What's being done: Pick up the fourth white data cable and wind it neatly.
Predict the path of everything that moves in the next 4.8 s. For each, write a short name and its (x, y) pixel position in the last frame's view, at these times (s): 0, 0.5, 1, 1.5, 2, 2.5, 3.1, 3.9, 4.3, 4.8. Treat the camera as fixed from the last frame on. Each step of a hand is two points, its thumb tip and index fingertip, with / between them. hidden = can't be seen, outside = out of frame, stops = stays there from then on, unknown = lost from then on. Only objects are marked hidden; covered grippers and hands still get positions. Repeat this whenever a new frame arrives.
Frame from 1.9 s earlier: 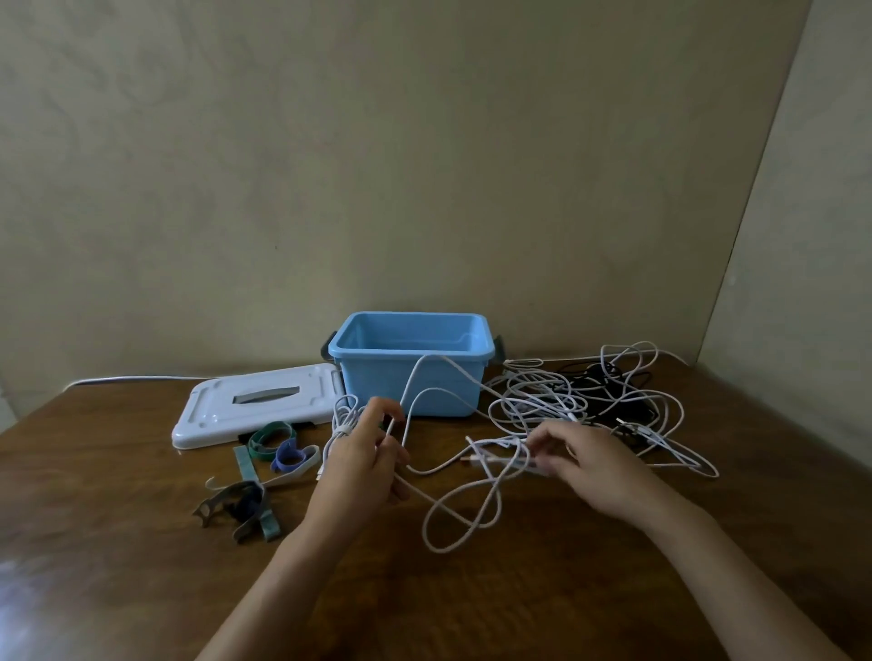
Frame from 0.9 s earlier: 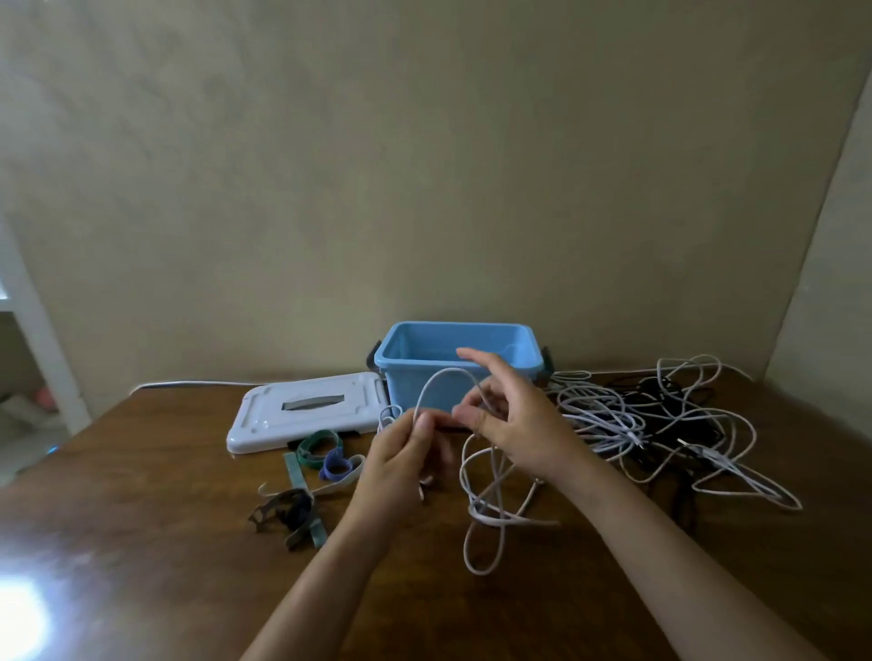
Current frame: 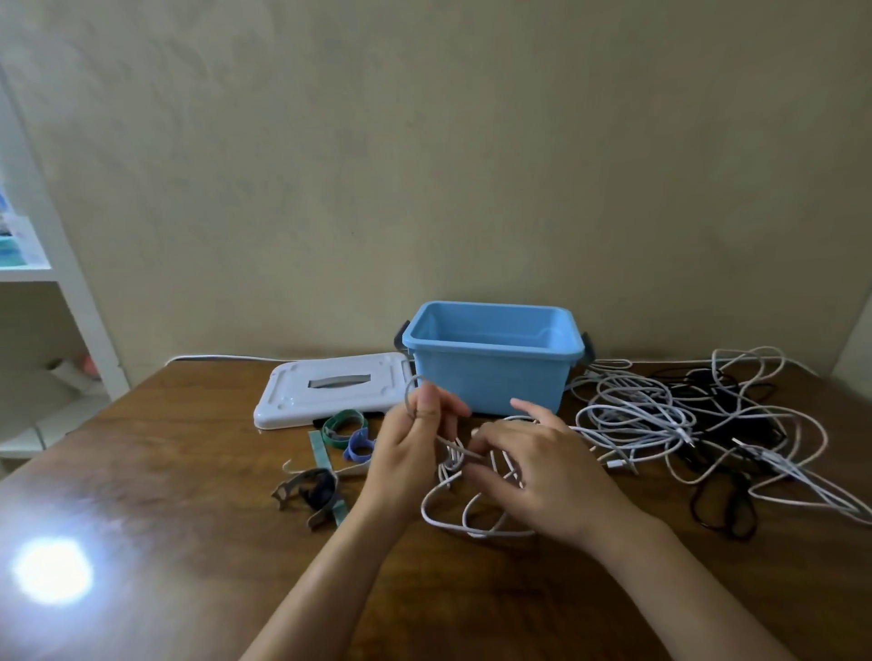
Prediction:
white data cable: (461, 477) (468, 472) (477, 457) (489, 444) (478, 422) (460, 410) (452, 420) (443, 393) (432, 407) (478, 430)
left hand: (425, 380)/(463, 409) (393, 358)/(425, 398) (455, 392)/(491, 433) (474, 410)/(461, 468) (477, 418)/(473, 449) (471, 405)/(466, 432) (457, 415)/(466, 432) (445, 383)/(478, 410) (431, 385)/(463, 434) (478, 419)/(477, 478)
right hand: (462, 459)/(467, 457) (476, 468)/(488, 469) (494, 447)/(501, 444) (505, 447)/(524, 441) (509, 422)/(528, 435) (510, 427)/(505, 426) (500, 441)/(491, 436) (443, 487)/(458, 519) (501, 449)/(522, 460) (520, 413)/(523, 429)

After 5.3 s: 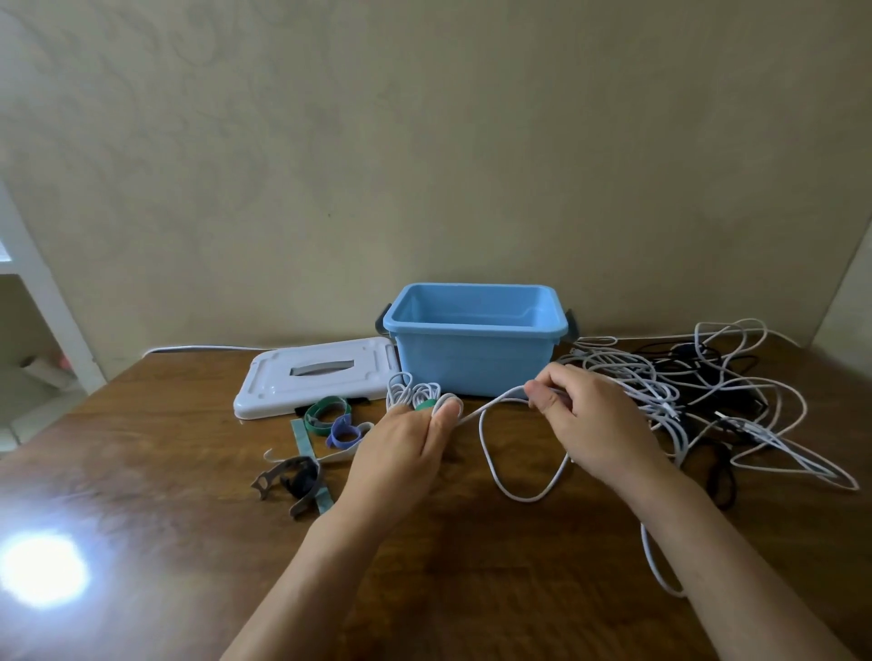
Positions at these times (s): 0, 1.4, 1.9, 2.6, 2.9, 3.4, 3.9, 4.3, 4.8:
white data cable: (450, 408) (400, 383) (407, 375) (444, 410) (451, 413) (434, 405) (410, 395) (436, 396) (416, 389)
left hand: (454, 401)/(443, 451) (409, 369)/(424, 397) (419, 367)/(439, 392) (453, 409)/(444, 424) (461, 410)/(446, 438) (439, 394)/(439, 428) (426, 381)/(428, 406) (443, 379)/(453, 414) (428, 378)/(440, 408)
right hand: (527, 380)/(533, 404) (476, 419)/(476, 438) (428, 469)/(446, 506) (510, 390)/(509, 402) (517, 379)/(532, 399) (543, 372)/(527, 384) (513, 385)/(506, 412) (452, 432)/(451, 453) (440, 455)/(444, 473)

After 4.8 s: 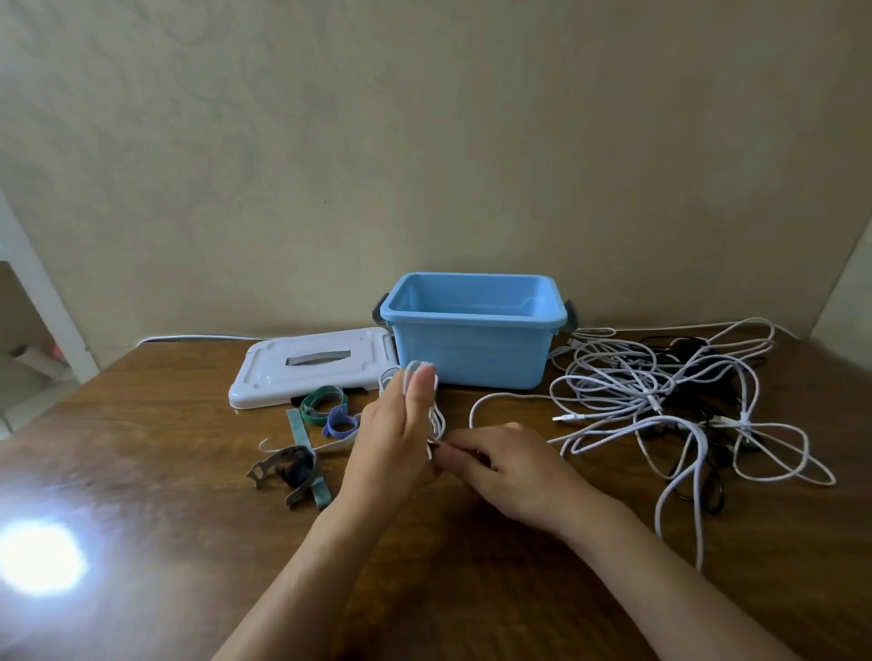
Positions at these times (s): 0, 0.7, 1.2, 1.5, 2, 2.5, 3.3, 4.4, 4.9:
white data cable: (413, 377) (415, 371) (444, 398) (444, 399) (429, 397) (416, 386) (426, 389) (403, 369) (413, 379)
left hand: (425, 367)/(437, 398) (436, 360)/(440, 407) (469, 395)/(466, 421) (472, 408)/(455, 435) (421, 406)/(431, 410) (433, 373)/(426, 395) (478, 397)/(441, 398) (422, 357)/(440, 401) (434, 369)/(435, 410)
right hand: (437, 444)/(442, 463) (436, 474)/(450, 493) (492, 404)/(505, 417) (491, 388)/(484, 405) (508, 387)/(507, 409) (516, 383)/(510, 410) (435, 437)/(420, 436) (486, 434)/(509, 454) (508, 388)/(501, 410)

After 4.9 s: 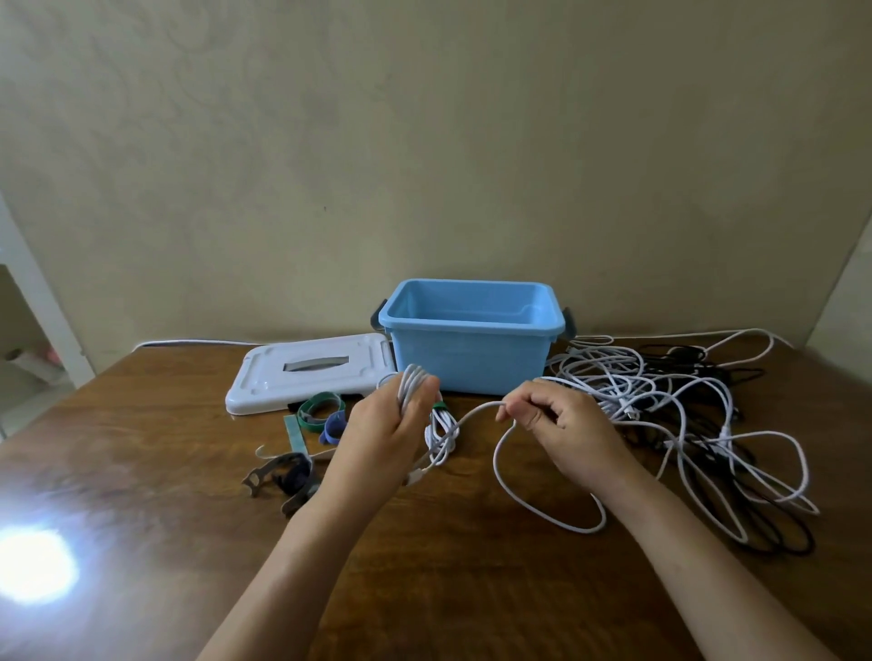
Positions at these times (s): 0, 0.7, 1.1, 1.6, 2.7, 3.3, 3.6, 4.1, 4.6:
white data cable: (411, 387) (438, 402) (409, 385) (412, 389) (412, 381) (400, 378) (428, 395) (436, 401) (435, 401)
left hand: (432, 377)/(433, 418) (457, 396)/(449, 432) (433, 374)/(426, 423) (437, 376)/(434, 409) (436, 376)/(434, 393) (423, 369)/(437, 399) (441, 393)/(449, 422) (451, 396)/(462, 423) (457, 393)/(451, 409)
right hand: (506, 397)/(499, 418) (500, 399)/(503, 430) (525, 393)/(528, 427) (481, 397)/(470, 405) (428, 454)/(423, 448) (484, 424)/(500, 432) (517, 393)/(536, 408) (519, 378)/(519, 407) (506, 385)/(497, 410)

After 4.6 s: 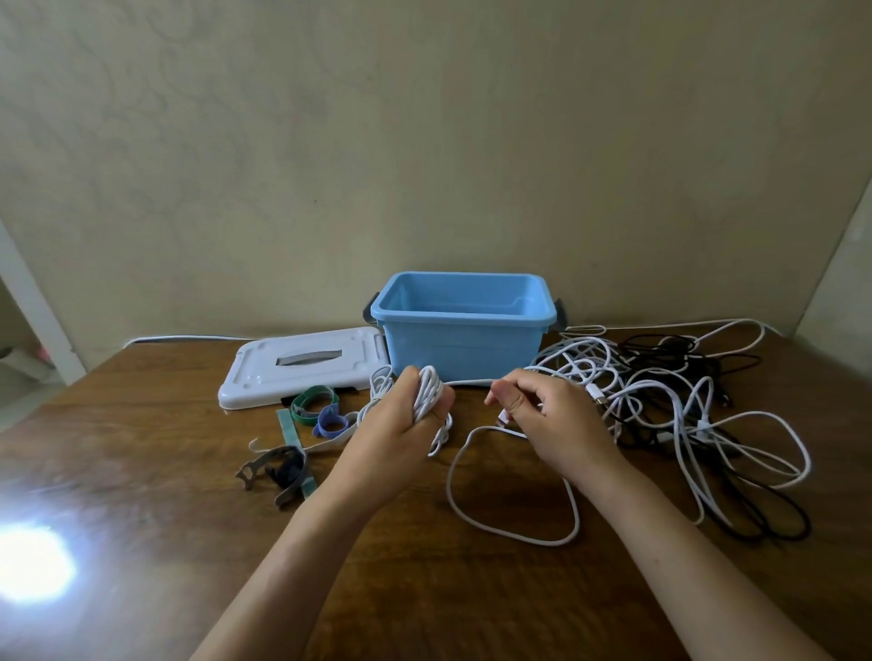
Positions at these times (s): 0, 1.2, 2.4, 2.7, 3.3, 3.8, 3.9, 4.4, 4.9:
white data cable: (426, 393) (367, 364) (374, 363) (393, 375) (426, 401) (413, 399) (411, 395) (397, 379) (411, 381)
left hand: (449, 384)/(443, 400) (384, 367)/(395, 386) (399, 352)/(411, 372) (415, 364)/(417, 392) (446, 408)/(427, 410) (423, 397)/(413, 414) (421, 390)/(412, 410) (420, 369)/(413, 392) (461, 381)/(438, 382)
right hand: (497, 375)/(489, 401) (469, 407)/(461, 421) (503, 415)/(515, 430) (515, 380)/(517, 390) (511, 377)/(509, 372) (537, 401)/(503, 373) (536, 392)/(491, 376) (446, 407)/(442, 403) (420, 429)/(424, 392)

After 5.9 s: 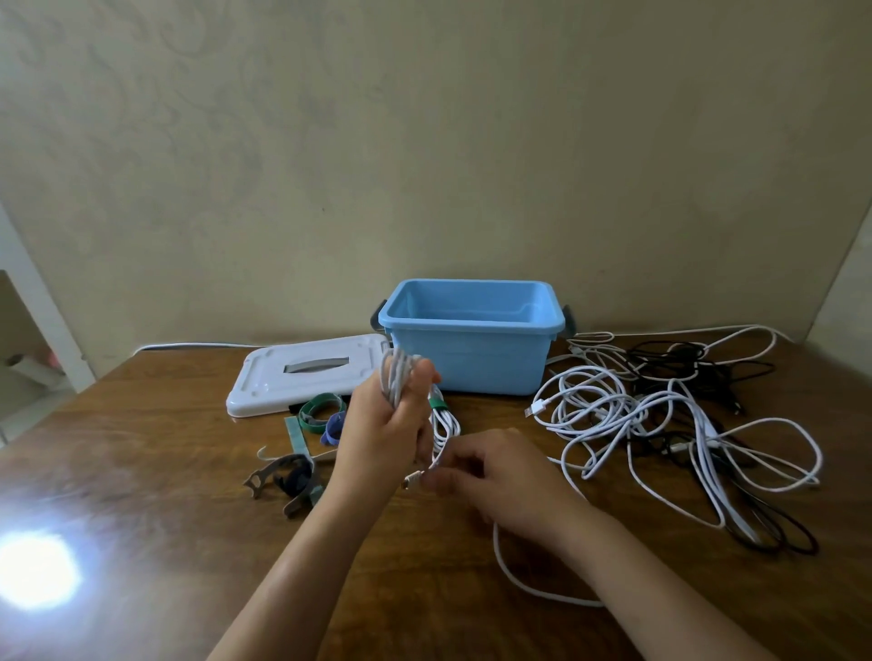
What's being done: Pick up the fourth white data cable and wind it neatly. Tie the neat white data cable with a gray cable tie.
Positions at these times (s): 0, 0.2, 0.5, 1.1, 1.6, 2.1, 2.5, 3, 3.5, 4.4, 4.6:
white data cable: (398, 377) (412, 383) (436, 403) (452, 418) (453, 408) (465, 411) (477, 417) (442, 399) (334, 399) (223, 424) (228, 427)
left hand: (428, 359)/(439, 384) (447, 376)/(455, 397) (470, 405)/(466, 420) (473, 427)/(468, 425) (454, 420)/(450, 385) (467, 439)/(473, 413) (486, 441)/(474, 438) (420, 422)/(420, 414) (319, 417)/(318, 425) (230, 435)/(222, 454) (237, 436)/(229, 455)
right hand: (416, 475)/(438, 487) (441, 475)/(448, 466) (453, 444)/(476, 399) (483, 405)/(466, 398) (437, 414)/(441, 403) (452, 402)/(466, 422) (475, 392)/(483, 434) (427, 467)/(456, 409) (504, 471)/(497, 456) (286, 448)/(289, 441) (294, 450)/(290, 444)

